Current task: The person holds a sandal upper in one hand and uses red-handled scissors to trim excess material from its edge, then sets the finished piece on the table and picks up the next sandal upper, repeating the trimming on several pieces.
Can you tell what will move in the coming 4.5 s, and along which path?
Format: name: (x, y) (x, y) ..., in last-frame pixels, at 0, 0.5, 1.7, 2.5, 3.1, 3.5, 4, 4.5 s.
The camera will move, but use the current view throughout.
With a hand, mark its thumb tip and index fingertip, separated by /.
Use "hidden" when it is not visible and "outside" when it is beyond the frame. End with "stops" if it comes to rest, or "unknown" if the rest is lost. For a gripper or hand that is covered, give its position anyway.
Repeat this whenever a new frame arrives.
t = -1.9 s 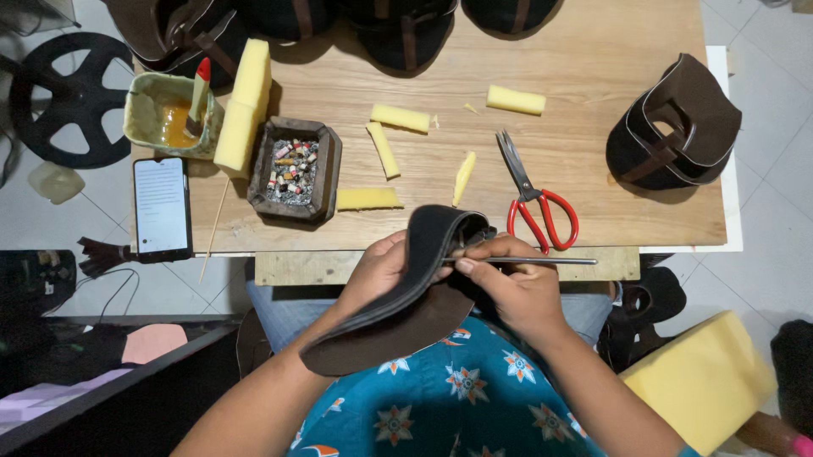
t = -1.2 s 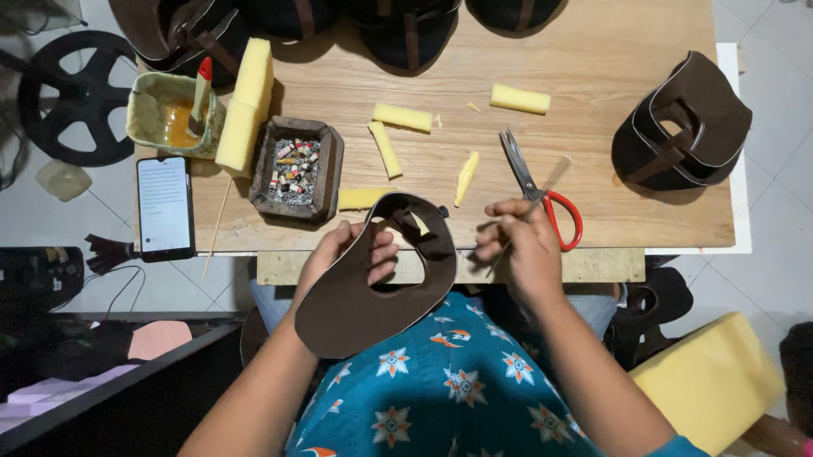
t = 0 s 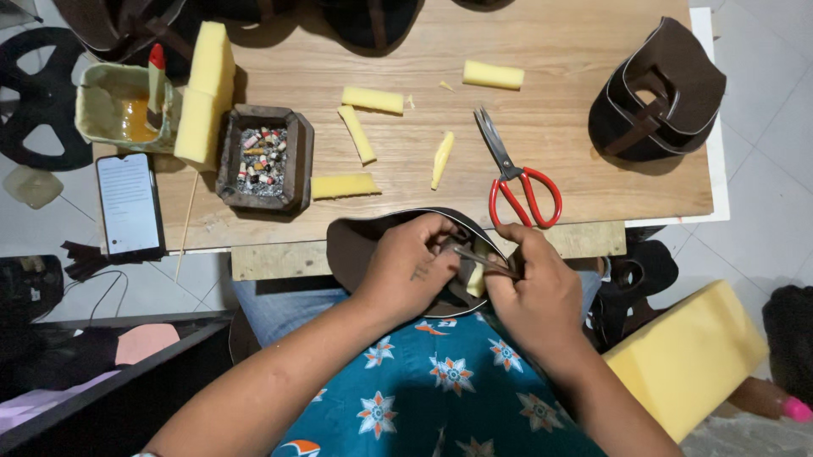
black and brown sandal upper: (400, 254) (404, 252) (405, 263) (424, 327) (422, 323) (420, 324) (386, 281) (394, 286)
thin metal rod: (485, 261) (502, 253) (492, 269) (473, 249) (485, 238) (490, 244) (483, 293) (486, 297)
left hand: (458, 254)/(459, 238) (461, 261)/(462, 237) (489, 291)/(478, 248) (442, 294)/(446, 274) (437, 314)/(431, 305) (435, 315)/(424, 310) (455, 320)/(439, 300) (439, 314)/(422, 305)
right hand: (491, 262)/(504, 229) (495, 260)/(504, 230) (515, 297)/(488, 274) (472, 294)/(461, 293) (464, 286)/(476, 301) (462, 292)/(470, 301) (473, 317)/(464, 316) (472, 317)/(472, 316)

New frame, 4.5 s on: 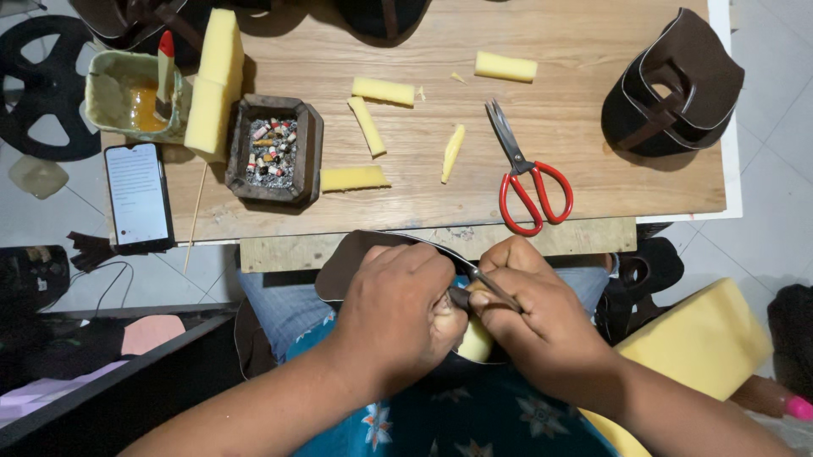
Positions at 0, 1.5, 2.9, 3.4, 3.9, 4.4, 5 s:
black and brown sandal upper: (406, 279) (407, 261) (431, 225) (432, 227) (442, 238) stops
thin metal rod: (499, 292) (532, 268) (499, 249) (469, 295) (439, 312) (452, 266) (432, 339)
left hand: (452, 308)/(435, 299) (419, 308)/(420, 297) (432, 269)/(427, 219) (432, 266)/(422, 224) (435, 273)/(434, 227) (442, 284)/(440, 244) (434, 288)/(425, 242)
right hand: (485, 311)/(485, 311) (497, 294)/(483, 293) (461, 273)/(457, 254) (441, 290)/(453, 262) (445, 279)/(453, 260) (454, 280)/(458, 275) (451, 301)/(447, 278)

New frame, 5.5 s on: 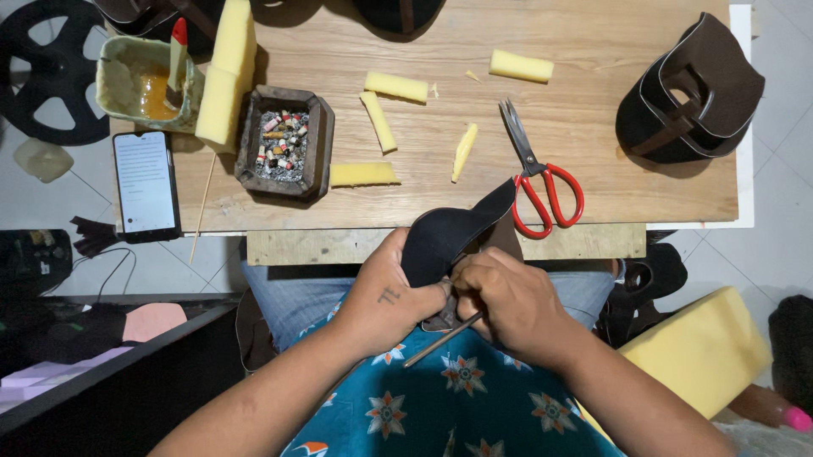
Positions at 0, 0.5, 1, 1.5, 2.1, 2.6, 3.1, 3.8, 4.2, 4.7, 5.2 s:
black and brown sandal upper: (455, 244) (450, 248) (449, 247) (435, 221) (436, 224) (438, 241) (439, 243) (478, 216) (458, 252) (315, 288) (371, 278)
thin metal rod: (445, 339) (492, 264) (509, 234) (496, 179) stops
left hand: (448, 289)/(438, 240) (445, 288)/(438, 247) (442, 283)/(438, 240) (413, 252)/(405, 219) (429, 268)/(414, 230) (428, 278)/(417, 231) (435, 273)/(423, 228) (421, 312)/(427, 225) (414, 248)/(451, 248) (423, 238)/(434, 243) (423, 248)/(438, 227)
right hand: (455, 298)/(466, 281) (468, 287)/(476, 262) (484, 266)/(489, 248) (502, 202)/(513, 176) (434, 276)/(442, 256) (476, 249)/(485, 237) (452, 270)/(465, 249) (477, 288)/(474, 276) (450, 340)/(436, 317) (473, 289)/(475, 269) (449, 240)/(453, 225)

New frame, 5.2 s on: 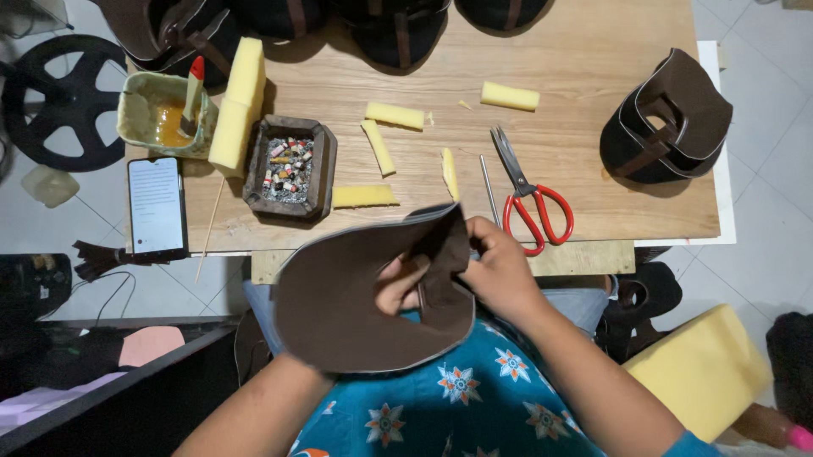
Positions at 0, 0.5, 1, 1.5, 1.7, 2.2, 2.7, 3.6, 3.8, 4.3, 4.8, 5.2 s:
black and brown sandal upper: (371, 294) (337, 276) (401, 256) (380, 225) (387, 296) (411, 324) (383, 319) (399, 338) (396, 341) (398, 338) (390, 329) (383, 335)
left hand: (421, 264)/(435, 244) (422, 268)/(433, 252) (421, 268)/(427, 243) (426, 270)/(437, 262) (423, 262)/(427, 239) (414, 252)/(406, 245) (414, 261)/(424, 249) (407, 253)/(403, 249) (408, 258)/(405, 251) (410, 258)/(409, 246) (413, 250)/(409, 242) (416, 252)/(420, 249)
right hand: (445, 257)/(450, 243) (459, 242)/(453, 246) (431, 254)/(449, 254) (432, 244)/(443, 225) (439, 237)/(449, 213) (427, 269)/(434, 258) (434, 256)/(445, 253) (426, 291)/(446, 275) (422, 292)/(424, 271) (422, 294)/(415, 279) (419, 277)/(456, 278) (424, 267)/(436, 260)

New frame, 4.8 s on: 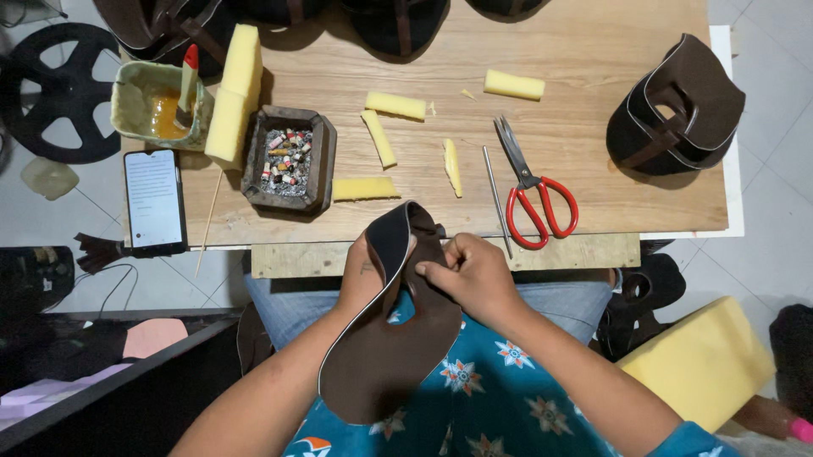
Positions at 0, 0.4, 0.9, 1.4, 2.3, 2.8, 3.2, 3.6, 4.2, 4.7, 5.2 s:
black and brown sandal upper: (391, 324) (385, 330) (389, 311) (378, 272) (388, 260) (376, 240) (390, 246) (403, 319) (404, 327) (411, 329) (412, 329)
left hand: (415, 244)/(411, 235) (418, 246)/(422, 243) (414, 249)/(411, 231) (424, 267)/(428, 253) (429, 273)/(440, 250) (432, 268)/(442, 244) (426, 262)/(432, 228) (421, 248)/(424, 235) (403, 243)/(403, 245) (412, 247)/(400, 252) (411, 243)/(400, 241)
right hand: (421, 271)/(459, 272) (426, 261)/(438, 253) (423, 271)/(424, 252) (426, 258)/(446, 240) (435, 246)/(446, 218) (436, 243)/(435, 231) (451, 222)/(440, 219) (427, 243)/(436, 220) (426, 264)/(428, 230) (426, 263)/(437, 250) (426, 276)/(422, 259)

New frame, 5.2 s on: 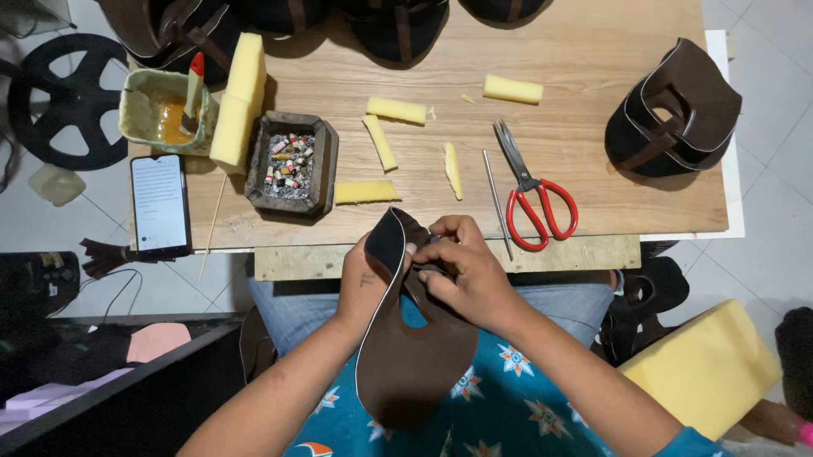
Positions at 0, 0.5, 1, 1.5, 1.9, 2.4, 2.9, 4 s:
black and brown sandal upper: (413, 330) (414, 327) (411, 331) (401, 326) (403, 330) (422, 330) (381, 281) (408, 303)
left hand: (411, 245)/(401, 243) (414, 249)/(408, 250) (416, 244)/(410, 242) (415, 245)/(416, 245) (414, 247)/(411, 251) (415, 251)/(410, 244) (423, 278)/(409, 238) (418, 257)/(415, 233)
right hand: (427, 278)/(423, 260) (429, 257)/(436, 237) (427, 259)/(430, 245) (422, 257)/(424, 245) (423, 257)/(430, 253) (431, 251)/(443, 251) (429, 248)/(431, 246) (429, 265)/(444, 258)

